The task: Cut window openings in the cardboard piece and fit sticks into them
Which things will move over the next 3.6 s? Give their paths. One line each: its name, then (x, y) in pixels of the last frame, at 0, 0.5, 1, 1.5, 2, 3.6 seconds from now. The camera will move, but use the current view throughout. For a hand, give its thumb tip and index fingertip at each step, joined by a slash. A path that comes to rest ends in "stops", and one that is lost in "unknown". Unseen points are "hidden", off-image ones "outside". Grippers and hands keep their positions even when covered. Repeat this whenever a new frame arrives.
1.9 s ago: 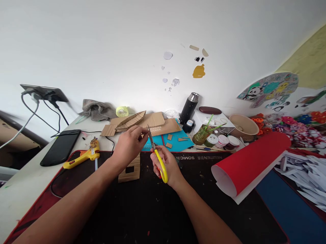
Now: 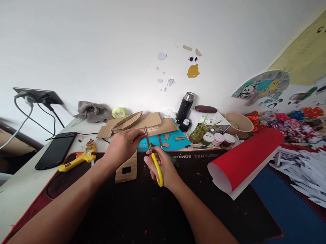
left hand: (143, 135)/(145, 137) (144, 135)/(145, 140) (145, 137)/(147, 139) (145, 137)/(146, 141) (144, 137)/(145, 138) (74, 143)/(57, 141)

